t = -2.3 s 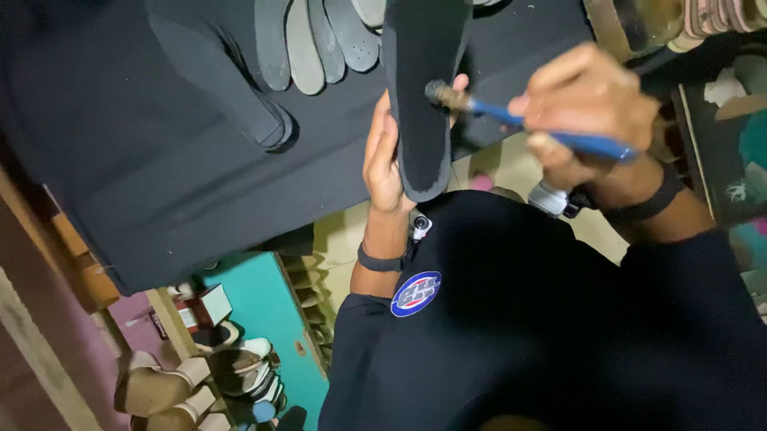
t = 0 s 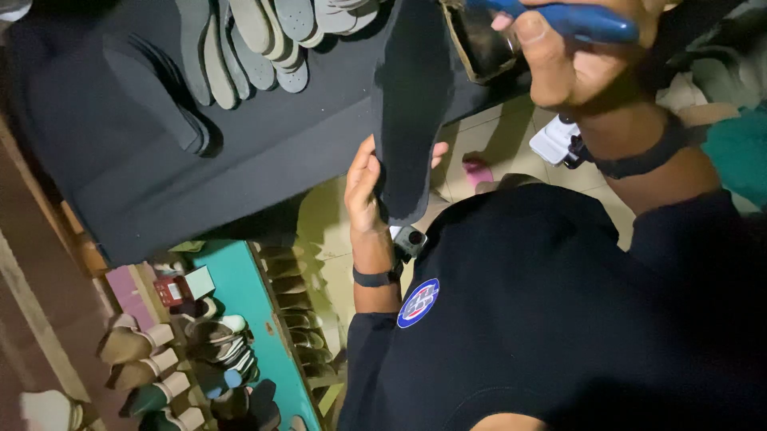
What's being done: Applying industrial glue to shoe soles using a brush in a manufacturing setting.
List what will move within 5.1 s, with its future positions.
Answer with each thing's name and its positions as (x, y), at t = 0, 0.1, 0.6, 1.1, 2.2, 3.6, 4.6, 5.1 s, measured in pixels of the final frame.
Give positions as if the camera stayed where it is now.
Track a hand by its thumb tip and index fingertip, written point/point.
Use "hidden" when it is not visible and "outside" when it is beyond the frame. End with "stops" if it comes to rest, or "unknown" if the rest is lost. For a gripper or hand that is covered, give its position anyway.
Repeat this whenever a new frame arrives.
black rounded shoe sole: (413, 102) (414, 101) (418, 100) (418, 90) (405, 85) (381, 91) (363, 98) (350, 100)
blue-handled glue brush: (539, 14) (527, 32) (521, 70) (483, 107) (454, 140) (437, 140) (528, 39) (512, 55)
left hand: (370, 157)/(399, 130) (370, 159)/(399, 128) (377, 157)/(406, 126) (384, 142)/(407, 107) (380, 134)/(390, 90) (343, 124)/(372, 88) (343, 139)/(351, 107) (329, 141)/(339, 113)
right hand: (524, 20)/(523, 12) (532, 33)/(528, 23) (516, 79)/(519, 65) (473, 122)/(477, 106) (450, 160)/(452, 149) (434, 164)/(435, 141) (527, 48)/(522, 36) (508, 69)/(501, 56)

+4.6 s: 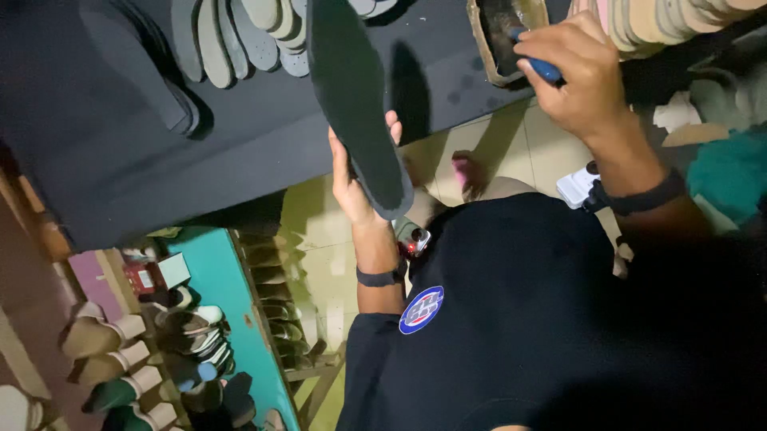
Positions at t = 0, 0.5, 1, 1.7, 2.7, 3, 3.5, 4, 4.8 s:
black rounded shoe sole: (356, 102) (342, 102) (328, 115) (451, 174) outside outside outside outside outside
blue-handled glue brush: (530, 54) (512, 69) (472, 107) hidden (462, 100) stops
left hand: (334, 143)/(342, 110) (319, 145)/(330, 115) (294, 139)/(314, 108) (409, 182)/(440, 165) (751, 226)/outside outside outside outside (744, 121)/outside
right hand: (528, 62)/(524, 50) (507, 81)/(501, 68) (465, 143)/(471, 107) (600, 295)/(620, 290) (695, 320)/(735, 301) (719, 283)/(745, 263) (728, 196)/(756, 173) outside outside

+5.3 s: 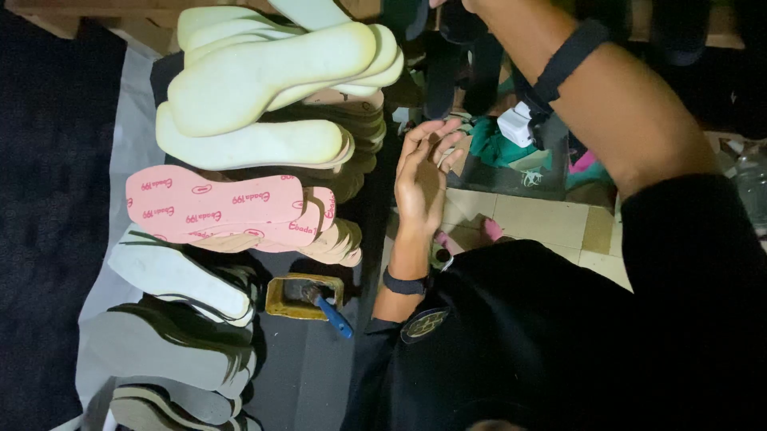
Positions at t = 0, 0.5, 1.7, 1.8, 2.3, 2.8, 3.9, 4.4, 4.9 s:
left hand: (423, 143)/(437, 126) (411, 153)/(426, 140) (403, 359)/(399, 342) (399, 413)/(392, 396) outside outside outside outside outside
right hand: (483, 1)/outside (438, 9)/(456, 8) (487, 107)/(469, 97) (452, 151)/(433, 145) (329, 382)/(312, 383) outside outside outside outside

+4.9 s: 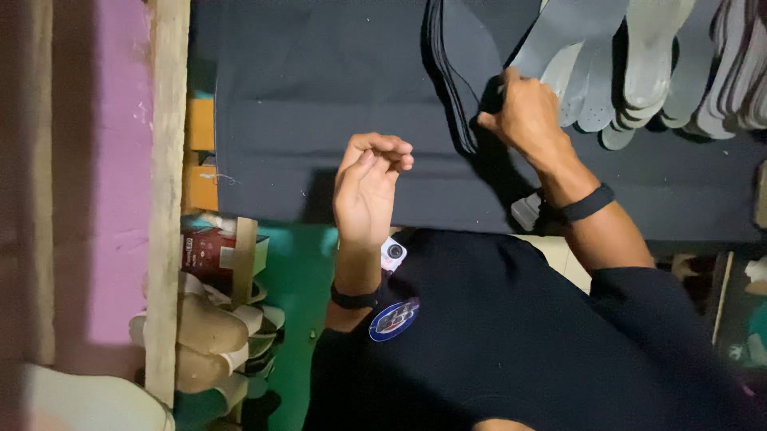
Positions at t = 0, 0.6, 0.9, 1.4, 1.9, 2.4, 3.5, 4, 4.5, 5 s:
blue-handled glue brush: outside outside outside outside outside (749, 273) outside (761, 280) outside outside
dark grey pointed sole piece: (470, 54) (529, 94) (555, 124) (596, 234) (670, 288) (645, 275) (645, 264) (666, 277) (700, 298) (730, 312)
left hand: (367, 155)/(385, 148) (446, 173)/(467, 169) (527, 197)/(543, 168) outside outside outside outside outside outside outside
right hand: (482, 117)/(506, 80) (566, 148)/(591, 125) (623, 202)/(651, 183) (761, 371)/outside outside outside outside outside outside outside

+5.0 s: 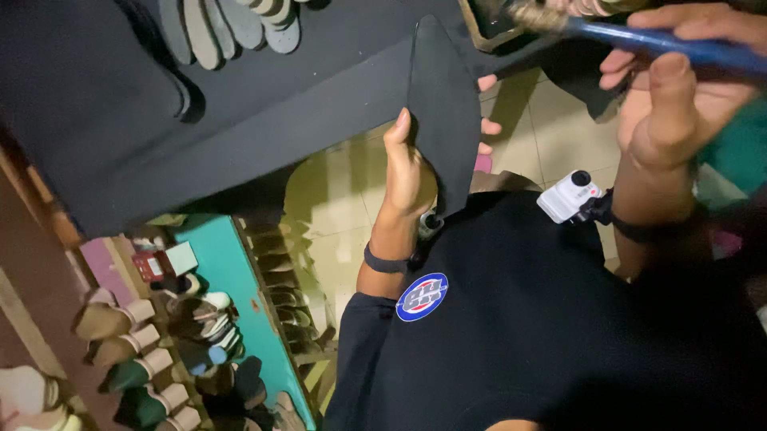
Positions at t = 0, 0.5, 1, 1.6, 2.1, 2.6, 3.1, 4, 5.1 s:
blue-handled glue brush: (635, 38) (483, 167) (554, 114) (522, 155) (500, 143) (537, 129) (495, 164) (481, 153) (498, 191)
dark grey pointed sole piece: (443, 114) (426, 118) (439, 127) (435, 120) (436, 119) (445, 124) (429, 117) (444, 123) (441, 119)
left hand: (398, 103)/(471, 81) (374, 103)/(457, 91) (392, 111)/(468, 109) (386, 92)/(461, 76) (385, 90)/(459, 63) (396, 94)/(465, 66) (372, 89)/(444, 52) (390, 92)/(457, 62) (382, 94)/(447, 56)
right hand: (669, 53)/(694, 17) (477, 187)/(486, 180) (547, 148)/(560, 115) (514, 176)/(517, 160) (489, 177)/(497, 155) (537, 151)/(538, 141) (485, 195)/(495, 176) (475, 189)/(489, 170) (497, 220)/(499, 200)

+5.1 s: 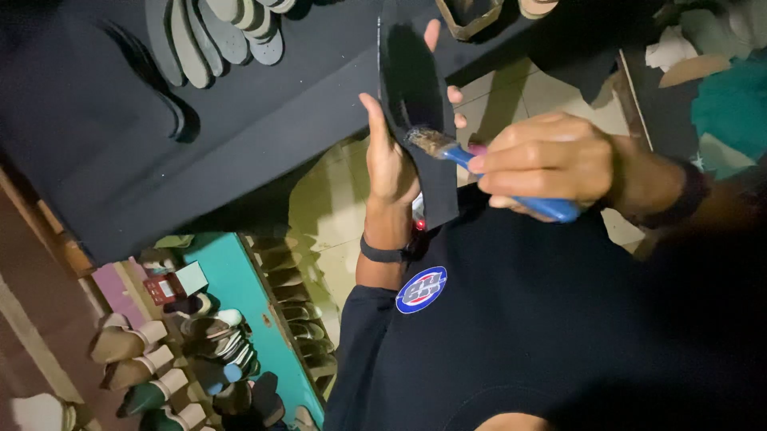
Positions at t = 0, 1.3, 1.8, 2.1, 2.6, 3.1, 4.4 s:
blue-handled glue brush: (491, 175) (488, 119) (502, 159) (507, 88) (422, 157) (390, 82) (326, 183)
dark grey pointed sole piece: (419, 110) (423, 112) (425, 111) (429, 110) (378, 91) (374, 99) (277, 109)
left hand: (357, 94)/(416, 47) (375, 94)/(442, 83) (375, 95)/(437, 55) (379, 102)/(437, 75) (322, 89)/(374, 37) (329, 99)/(380, 69) (235, 110)/(280, 71)
right hand: (490, 202)/(488, 181) (480, 147)/(497, 127) (501, 167)/(492, 161) (502, 78)/(492, 73) (423, 183)/(417, 165) (401, 100)/(393, 93) (328, 199)/(325, 186)

